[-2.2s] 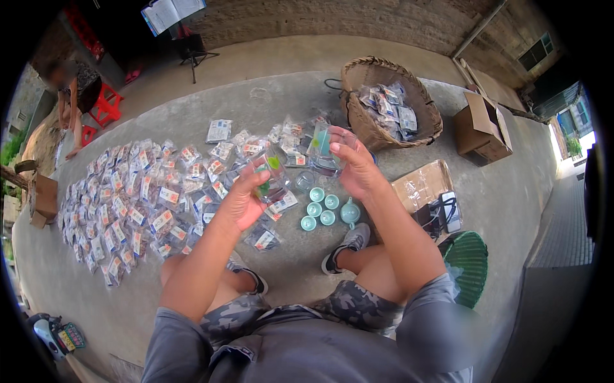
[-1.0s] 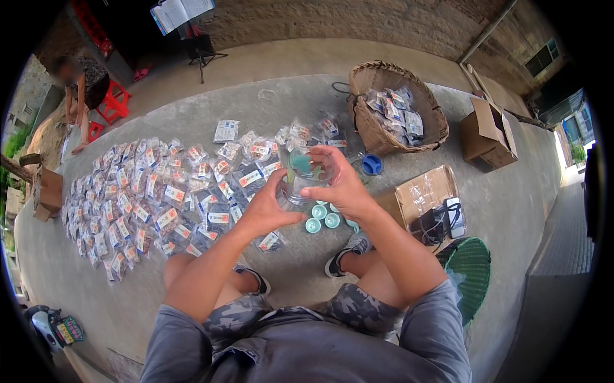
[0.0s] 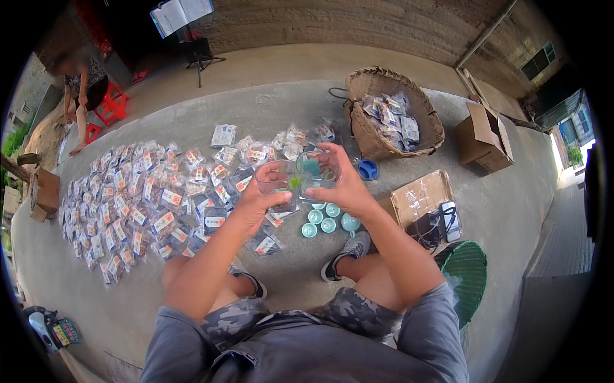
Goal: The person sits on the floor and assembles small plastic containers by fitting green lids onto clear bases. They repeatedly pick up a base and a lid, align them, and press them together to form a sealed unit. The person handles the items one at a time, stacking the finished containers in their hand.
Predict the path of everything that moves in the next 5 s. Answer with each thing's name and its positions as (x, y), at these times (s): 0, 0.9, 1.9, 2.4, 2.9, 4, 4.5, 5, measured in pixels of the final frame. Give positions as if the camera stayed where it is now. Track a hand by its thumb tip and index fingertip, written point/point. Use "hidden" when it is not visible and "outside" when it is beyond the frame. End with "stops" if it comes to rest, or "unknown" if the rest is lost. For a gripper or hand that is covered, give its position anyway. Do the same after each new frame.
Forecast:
clear glass with teal print: (317, 175) (298, 209) (332, 179) (327, 177) stops
clear glass with green print: (281, 186) (260, 186) (264, 180) (265, 182) (279, 178) (339, 184) (330, 180) (329, 179)
left hand: (288, 196)/(279, 166) (265, 185)/(253, 167) (272, 212)/(255, 186) (274, 219)/(256, 185) (272, 209)/(268, 173) (281, 215)/(278, 179) (270, 215)/(267, 183) (275, 215)/(273, 185)
right hand: (308, 194)/(316, 152) (299, 230)/(307, 220) (322, 189)/(327, 192) (328, 190)/(332, 188) (290, 186)/(283, 184) (356, 201)/(360, 199) (345, 203)/(345, 202) (321, 200)/(324, 203)

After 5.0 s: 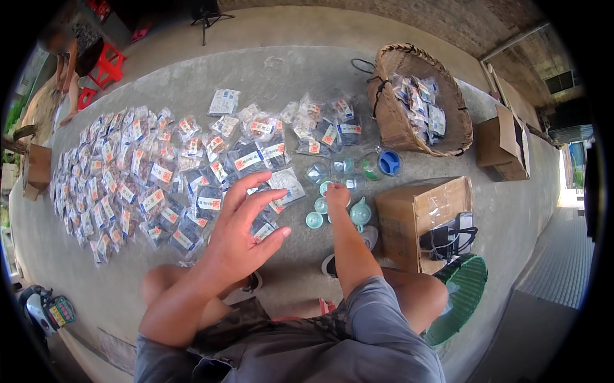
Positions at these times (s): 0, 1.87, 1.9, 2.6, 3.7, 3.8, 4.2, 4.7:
pale green teacup: (321, 205) (321, 205) (321, 205) (324, 204) (245, 286) (255, 301) (261, 266) (261, 243)
pale green teacup: (314, 220) (314, 220) (314, 220) (314, 220) (259, 319) (266, 331) (276, 293) (274, 273)
pale green teacup: (336, 216) (336, 216) (336, 216) (337, 214) hidden hidden outside (325, 356)
left hand: (281, 233)/(281, 195) (242, 192)/(245, 184) (242, 192)/(245, 184) (250, 198)/(255, 191) (254, 186)/(295, 185) (262, 188)/(298, 188) (278, 202)/(305, 202) (291, 198)/(300, 182)
right hand: (328, 184)/(331, 187) (356, 224)/(362, 223) (355, 223)/(361, 222) (321, 218)/(323, 210) (289, 225)/(285, 212) (293, 233)/(287, 219) (294, 255)/(292, 224) (326, 231)/(329, 190)

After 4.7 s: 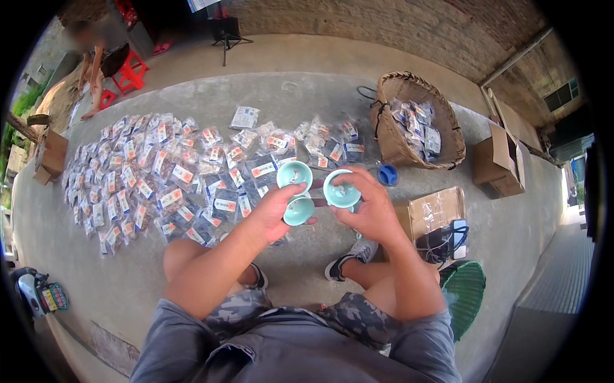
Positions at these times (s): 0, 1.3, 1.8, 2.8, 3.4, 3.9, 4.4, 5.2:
pale green teacup: (294, 177) (312, 198) (325, 198) (315, 205) (318, 202) (322, 192) (321, 186) (315, 181)
pale green teacup: (297, 209) (318, 198) (318, 208) (325, 209) (331, 204) (333, 197) (316, 210) (317, 204)
pale green teacup: (342, 189) (325, 196) (338, 186) (326, 210) (335, 202) (319, 197) (316, 196) (312, 194)
left hand: (305, 184)/(312, 175) (308, 175)/(323, 185) (312, 185)/(323, 184) (325, 204)/(327, 191) (317, 188)/(321, 189) (310, 182)/(313, 181) (292, 176)/(308, 184) (295, 174)/(312, 181)
right hand: (333, 209)/(335, 173) (313, 214)/(324, 180) (325, 192)/(330, 171) (322, 227)/(319, 191) (324, 218)/(325, 184) (304, 210)/(319, 177) (297, 222)/(303, 191) (306, 212)/(318, 177)

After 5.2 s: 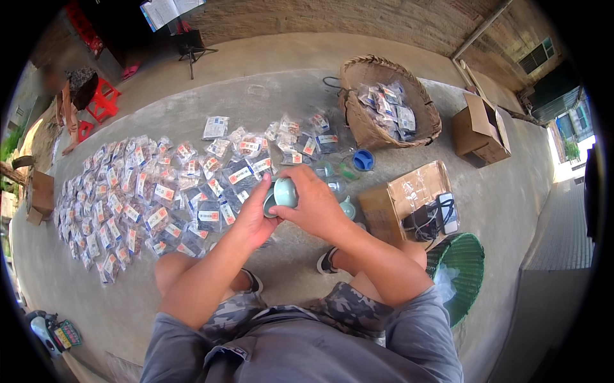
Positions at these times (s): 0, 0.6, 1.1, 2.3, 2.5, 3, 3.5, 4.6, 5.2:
pale green teacup: (271, 179) (270, 176) (262, 192) hidden hidden (258, 182) (266, 176) (268, 174) (267, 179)
pale green teacup: (270, 202) (266, 197) (273, 184) (268, 194) (268, 196) (266, 203) (271, 185) (272, 202) (266, 205)
pale green teacup: (284, 192) (275, 200) (283, 188) (288, 187) (272, 190) (273, 205) (280, 191) (273, 195) (266, 200)
left hand: (263, 175)/(283, 180) (255, 170)/(283, 176) (254, 172)/(273, 171) (259, 177)/(277, 177) (262, 181)/(285, 179) (259, 182)/(268, 178) (259, 174)/(275, 172) stops
right hand: (278, 210)/(285, 175) (265, 221)/(270, 181) (274, 199)/(286, 170) (274, 207)/(287, 170) (262, 214)/(273, 175) (271, 217)/(270, 183) (274, 202)/(280, 171) (268, 218)/(280, 180) (333, 177)/(338, 180)

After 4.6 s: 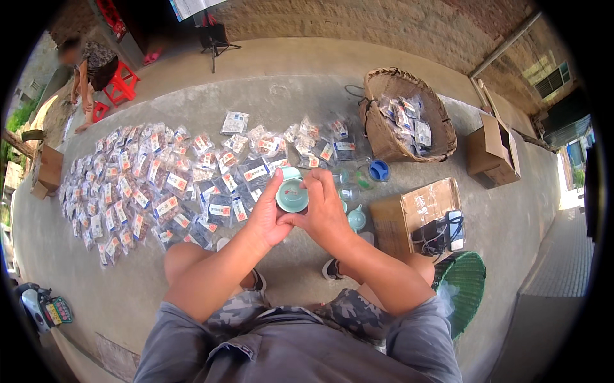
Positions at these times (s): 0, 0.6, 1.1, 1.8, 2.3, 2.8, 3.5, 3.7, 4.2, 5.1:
pale green teacup: (290, 174) (288, 179) (271, 192) (271, 193) (269, 199) (268, 195) (265, 163) (286, 169) (283, 175) (297, 176)
pale green teacup: (291, 202) (285, 205) (271, 218) (270, 218) (269, 221) (269, 219) (273, 183) (286, 187) (292, 180) (296, 194)
pale green teacup: (293, 195) (285, 200) (272, 213) (271, 214) (270, 218) (268, 216) (272, 179) (291, 188) (298, 181) (299, 195)
pale green teacup: (326, 197) (326, 197) (326, 197) (326, 197) (323, 199) (322, 203) (298, 160) (285, 197) (306, 183) (298, 200)
pale green teacup: (344, 206) (344, 206) (340, 204) (332, 196) (326, 194) (319, 189) (285, 164) (255, 225) (316, 188) (285, 205)
left hand: (278, 171)/(295, 175) (274, 171)/(294, 177) (256, 186)/(275, 188) (256, 188)/(274, 191) (254, 193)/(274, 194) (251, 191)/(272, 195) (256, 160)/(267, 162) (275, 165)/(291, 167) (275, 170)/(288, 171) (284, 169)/(305, 173)
right hand: (285, 218)/(303, 181) (349, 184)/(353, 187) (335, 222)/(337, 219) (325, 213)/(326, 211) (318, 212)/(326, 203) (319, 211)/(326, 201) (302, 168)/(308, 142) (296, 208)/(293, 173) (294, 198)/(308, 167) (300, 216)/(298, 184)

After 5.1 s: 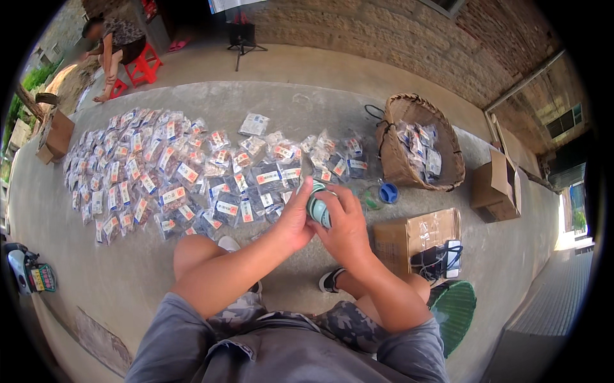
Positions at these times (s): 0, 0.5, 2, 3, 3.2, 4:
pale green teacup: (317, 187) (314, 188) (312, 182) (305, 182) (314, 186) (305, 186)
pale green teacup: (320, 210) (320, 210) (306, 210) (317, 209) (325, 210) (324, 207)
pale green teacup: (326, 214) (327, 214) (308, 219) (325, 218) (333, 217) (334, 212)
left hand: (305, 179)/(324, 186) (307, 180)/(325, 190) (296, 177)/(320, 185) (293, 180)/(308, 177) (300, 179)/(312, 176) (306, 179)/(315, 182)
right hand: (314, 225)/(319, 195) (313, 232)/(325, 193) (297, 230)/(307, 196) (324, 206)/(328, 193) (326, 205)/(333, 191) (310, 218)/(333, 192)

